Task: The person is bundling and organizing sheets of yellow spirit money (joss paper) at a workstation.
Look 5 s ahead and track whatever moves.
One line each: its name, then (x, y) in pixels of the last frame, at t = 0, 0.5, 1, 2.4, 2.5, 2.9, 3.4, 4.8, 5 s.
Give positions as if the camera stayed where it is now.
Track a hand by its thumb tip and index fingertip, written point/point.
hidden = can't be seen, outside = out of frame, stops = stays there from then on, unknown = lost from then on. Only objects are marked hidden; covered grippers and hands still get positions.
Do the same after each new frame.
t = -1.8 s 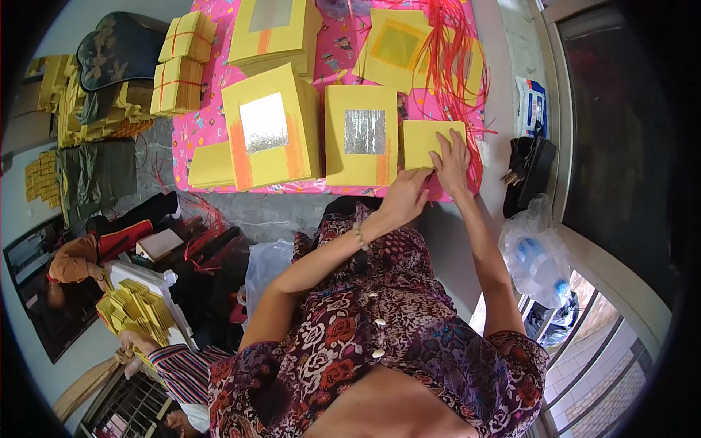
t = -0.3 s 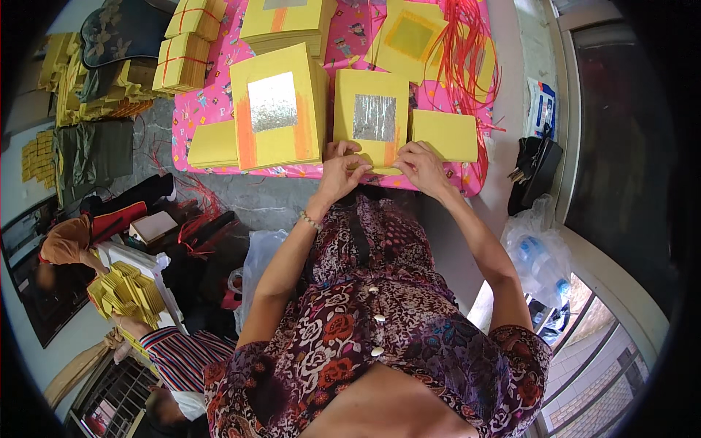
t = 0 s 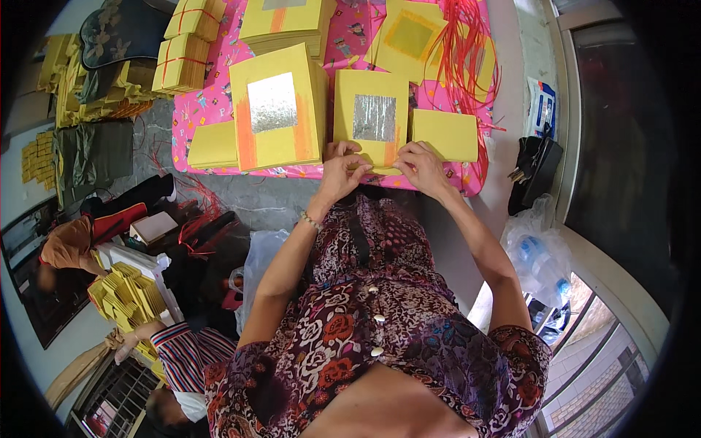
yellow joss paper sheaf with silver foil: (372, 118) (372, 118) (372, 96) stops
left hand: (367, 169)/(365, 163) (368, 167)/(365, 157) (387, 151)/(391, 120) (391, 140)/(386, 104) (389, 143)/(380, 106) (384, 145)/(377, 111) (384, 146)/(379, 112) (373, 148)/(366, 117) (370, 147)/(365, 118)
right hand: (397, 166)/(402, 163) (397, 156)/(405, 154) (404, 85)/(410, 88) (367, 82)/(365, 72) (368, 82)/(366, 72) (368, 84)/(367, 74) (370, 84)/(368, 75) (377, 152)/(377, 120) (377, 153)/(375, 122)

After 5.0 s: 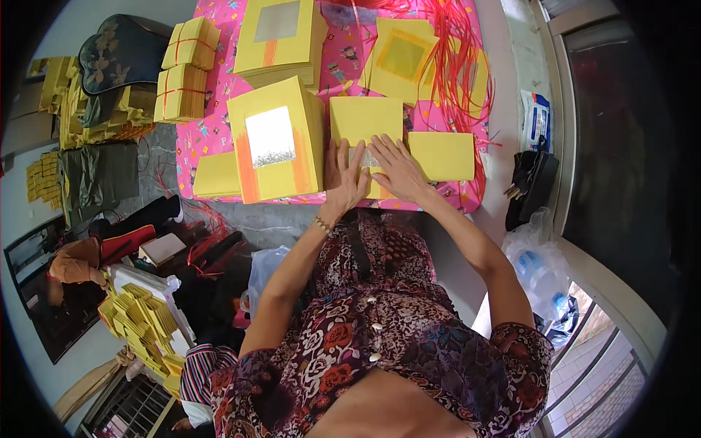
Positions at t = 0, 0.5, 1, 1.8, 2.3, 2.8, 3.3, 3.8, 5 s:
yellow joss paper sheaf with silver foil: (366, 119) (367, 120) (367, 118) (441, 155) (437, 154) (435, 155) (442, 156) stops
left hand: (368, 170)/(362, 143) (366, 168)/(360, 142) (353, 139)/(345, 142) (419, 164)/(408, 155) (414, 167)/(403, 158) (415, 169)/(405, 155) (378, 196)/(380, 180) (367, 196)/(368, 182) (369, 191)/(367, 184)
right hand: (376, 176)/(372, 146) (377, 169)/(370, 141) (386, 141)/(380, 129) (464, 159)/(472, 145) (458, 160)/(463, 148) (437, 163)/(447, 144) (429, 169)/(435, 152) (394, 197)/(395, 185) (398, 196)/(398, 183)

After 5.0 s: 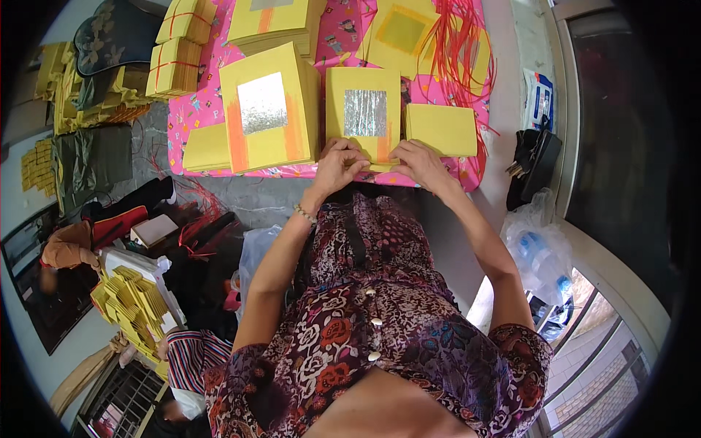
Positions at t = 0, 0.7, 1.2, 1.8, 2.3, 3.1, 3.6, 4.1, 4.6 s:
yellow joss paper sheaf with silver foil: (364, 115) (363, 115) (363, 115) (361, 102) (358, 84) stops
left hand: (365, 166)/(363, 158) (365, 165)/(363, 159) (368, 167)/(367, 152) (372, 152)/(374, 128) (378, 131)/(376, 96) (382, 134)/(375, 97) (383, 137)/(375, 100) (382, 143)/(374, 106) (386, 145)/(376, 109)
right hand: (396, 171)/(396, 158) (396, 171)/(394, 158) (390, 164)/(390, 158) (387, 136)/(383, 123) (383, 80)/(385, 73) (362, 79)/(361, 67) stops

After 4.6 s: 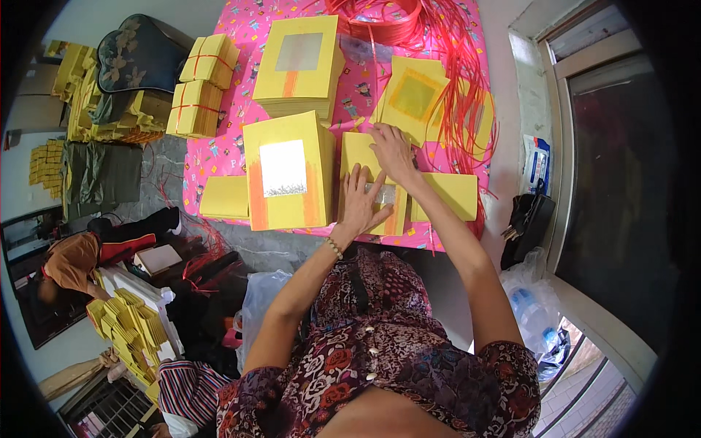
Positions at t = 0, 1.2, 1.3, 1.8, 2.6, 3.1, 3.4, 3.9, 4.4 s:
yellow joss paper sheaf with silver foil: (370, 155) (376, 157) (378, 157) (378, 158) (380, 154) (408, 163) (442, 192) stops
left hand: (392, 207)/(384, 173) (371, 204)/(370, 176) (374, 206)/(371, 176) (375, 206)/(365, 175) (367, 177)/(358, 175) (383, 176)/(374, 166) (420, 204)/(412, 203) (419, 208)/(408, 200) (418, 218)/(411, 196)
right hand: (372, 146)/(370, 130) (381, 207)/(381, 177) (380, 208)/(381, 178) (379, 208)/(377, 181) (391, 182)/(387, 170) (434, 169)/(450, 151) (463, 194)/(476, 178) (458, 196)/(471, 179) (428, 203)/(442, 180)

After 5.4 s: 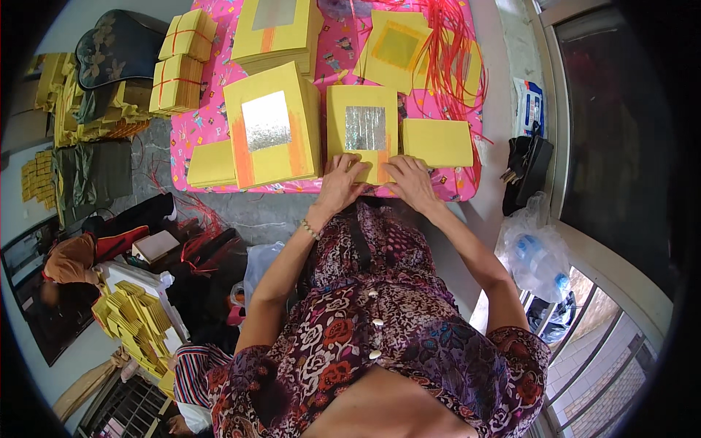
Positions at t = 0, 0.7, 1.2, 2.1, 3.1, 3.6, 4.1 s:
left hand: (362, 185)/(367, 164) (363, 183)/(366, 159) (365, 184)/(367, 158) (368, 170)/(367, 166) stops
right hand: (389, 185)/(386, 165) (395, 184)/(388, 163) (391, 183)/(384, 165) (393, 170)/(390, 163) (391, 174)/(394, 168) (393, 181)/(395, 168) (395, 183)/(389, 161)

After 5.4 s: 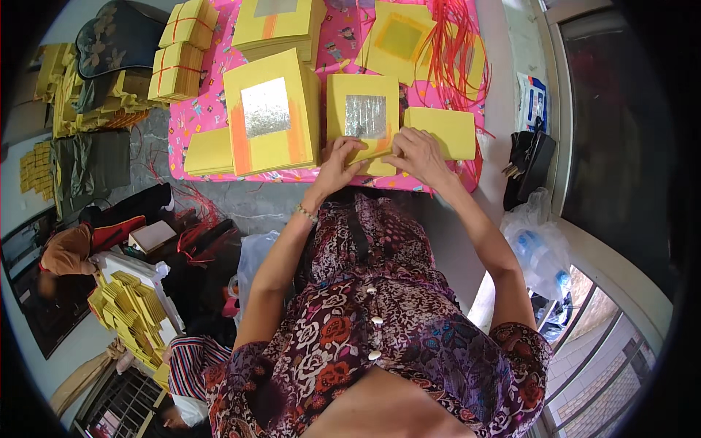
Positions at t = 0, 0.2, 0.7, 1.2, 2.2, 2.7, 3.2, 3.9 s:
yellow joss paper sheaf with silver foil: (364, 117) (365, 118) (365, 117) (365, 116) (375, 97) (381, 121) (416, 121) (382, 137)
left hand: (366, 164)/(364, 147) (364, 161)/(364, 148) (364, 158)/(362, 146) (365, 165)/(366, 143) (348, 137)/(350, 127) (349, 158)/(350, 147) (372, 152)/(373, 141) (377, 142)/(372, 131)
right hand: (390, 163)/(398, 152) (392, 177)/(394, 159) (388, 161)/(393, 153) (386, 159)/(390, 150) (432, 75)/(417, 65) (425, 70)/(396, 85) (417, 77)/(400, 90) (413, 109)/(392, 108)

